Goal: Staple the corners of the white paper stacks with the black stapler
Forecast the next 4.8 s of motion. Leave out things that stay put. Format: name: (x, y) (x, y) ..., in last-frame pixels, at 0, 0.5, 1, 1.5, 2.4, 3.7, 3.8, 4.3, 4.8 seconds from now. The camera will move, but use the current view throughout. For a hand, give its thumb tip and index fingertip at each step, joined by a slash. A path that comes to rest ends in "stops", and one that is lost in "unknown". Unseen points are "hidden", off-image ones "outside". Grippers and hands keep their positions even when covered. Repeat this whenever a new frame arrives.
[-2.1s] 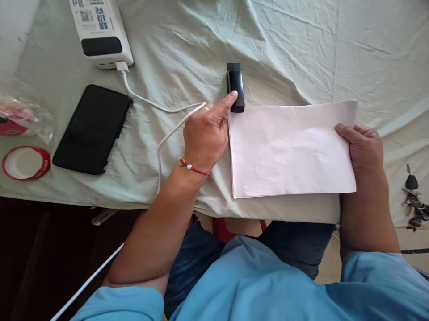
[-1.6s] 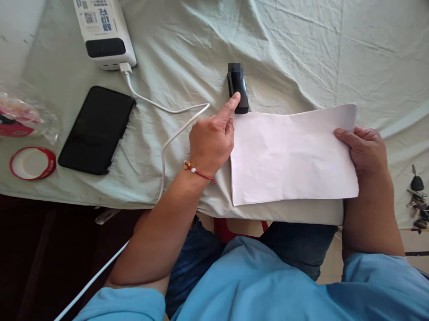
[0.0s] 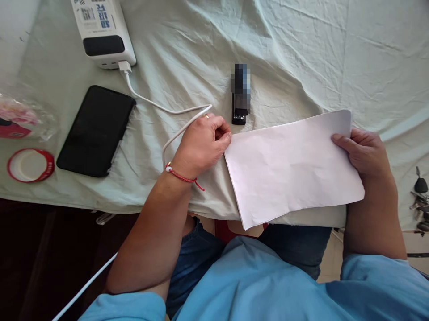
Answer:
white paper stack: (294, 169) (292, 168) (297, 168) (297, 169) (302, 158) (294, 161) (294, 160) (294, 156) (291, 154)
left hand: (226, 135)/(229, 141) (227, 135)/(229, 140) (229, 132)/(231, 138) (234, 138)/(231, 146) (242, 136)/(236, 151) (227, 123)/(227, 107) (227, 123)/(225, 106) (230, 119)/(228, 106) (224, 117)/(243, 98)
right hand: (329, 138)/(328, 135) (329, 136)/(327, 135) (340, 134)/(342, 131) (339, 134)/(340, 133) (352, 133)/(353, 127) (340, 128)/(342, 126) (340, 128)/(344, 120) (343, 129)/(355, 110) (338, 129)/(351, 110)

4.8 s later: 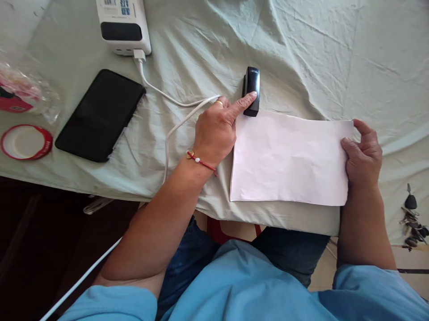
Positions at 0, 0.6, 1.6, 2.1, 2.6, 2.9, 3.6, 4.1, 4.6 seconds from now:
white paper stack: (292, 160) (290, 161) (292, 176) (304, 149) (305, 146) (306, 136) (307, 141) (305, 142) (295, 175)
left hand: (231, 116)/(251, 100) (236, 118)/(243, 106) (243, 130)/(233, 137) unknown
right hand: (339, 139)/(352, 123) (332, 146)/(334, 148) (332, 159)/(338, 157) (350, 145)/(356, 144) (351, 138)/(354, 135) (351, 136)/(354, 137) (353, 134)/(355, 135) (349, 137)/(351, 137) (330, 152)/(341, 156)

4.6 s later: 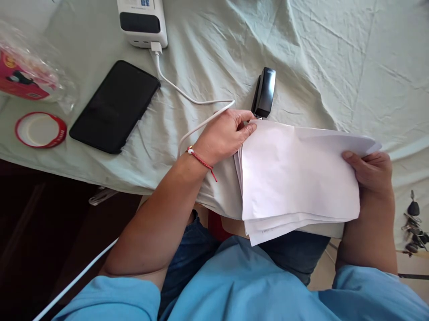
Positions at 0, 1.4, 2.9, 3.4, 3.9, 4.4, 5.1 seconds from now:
white paper stack: (302, 177) (295, 186) (309, 160) (299, 162) (296, 166) (297, 177) (295, 170)
left hand: (255, 127)/(254, 134) (243, 149)/(235, 156) (278, 135)/(270, 139) (282, 148)/(281, 141) (249, 126)/(252, 111) (248, 126)/(257, 126) (242, 117)/(246, 102)
right hand: (337, 155)/(347, 160) (339, 150)/(335, 147) (378, 140)/(371, 140) (352, 146)/(349, 143) (337, 147)/(347, 129) (334, 152)/(332, 147) (338, 148)/(336, 142)

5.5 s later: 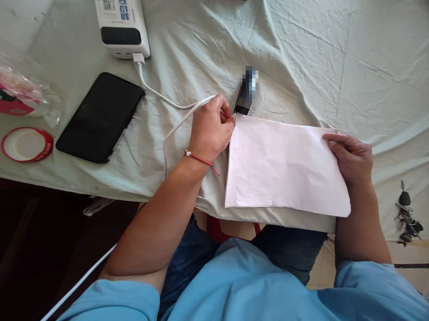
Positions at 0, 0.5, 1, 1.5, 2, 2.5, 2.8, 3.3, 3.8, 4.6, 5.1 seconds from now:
white paper stack: (287, 166) (287, 165) (286, 174) (284, 176) (284, 178) (283, 178) (284, 177) (285, 177) (293, 183) (293, 161) (289, 160)
left hand: (230, 120)/(232, 115) (231, 120)/(246, 96) (230, 123)/(244, 98) (226, 127)/(235, 131) (228, 135)/(230, 140) (232, 133)/(231, 138) (232, 133)/(225, 142) (246, 131)/(242, 141) (279, 175)/(261, 173) (266, 141)/(245, 143) (248, 145)/(235, 160)
right hand: (326, 142)/(325, 137) (327, 141)/(326, 135) (321, 145)/(321, 140) (319, 147)/(318, 143) (319, 147)/(318, 143) (318, 147)/(317, 143) (318, 147)/(317, 142) (318, 148)/(318, 143) (317, 148)/(317, 143) (338, 139)/(343, 138) (328, 143)/(330, 139)

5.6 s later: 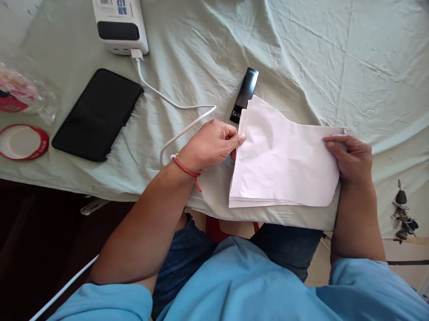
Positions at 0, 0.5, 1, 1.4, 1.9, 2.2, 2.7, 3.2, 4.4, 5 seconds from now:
white paper stack: (286, 160) (285, 160) (285, 161) (287, 165) (288, 173) (288, 173) (289, 172) (288, 169) (286, 164) (286, 164)
left hand: (248, 138)/(232, 154) (254, 135)/(230, 154) (246, 132)/(231, 147) (244, 143)/(233, 144) (244, 150)/(240, 146) (247, 139)/(238, 147) (248, 146)/(242, 150) (246, 142)/(238, 149) (245, 131)/(234, 138) (233, 141)/(233, 138)

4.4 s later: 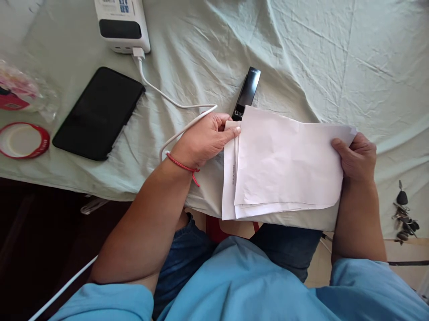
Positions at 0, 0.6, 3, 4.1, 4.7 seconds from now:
white paper stack: (287, 164) (287, 163) (288, 177) (287, 176) (292, 176)
left hand: (247, 130)/(236, 137) (235, 140)/(234, 138) (239, 137)/(230, 143) (226, 139)/(226, 126) (285, 168)/(258, 161)

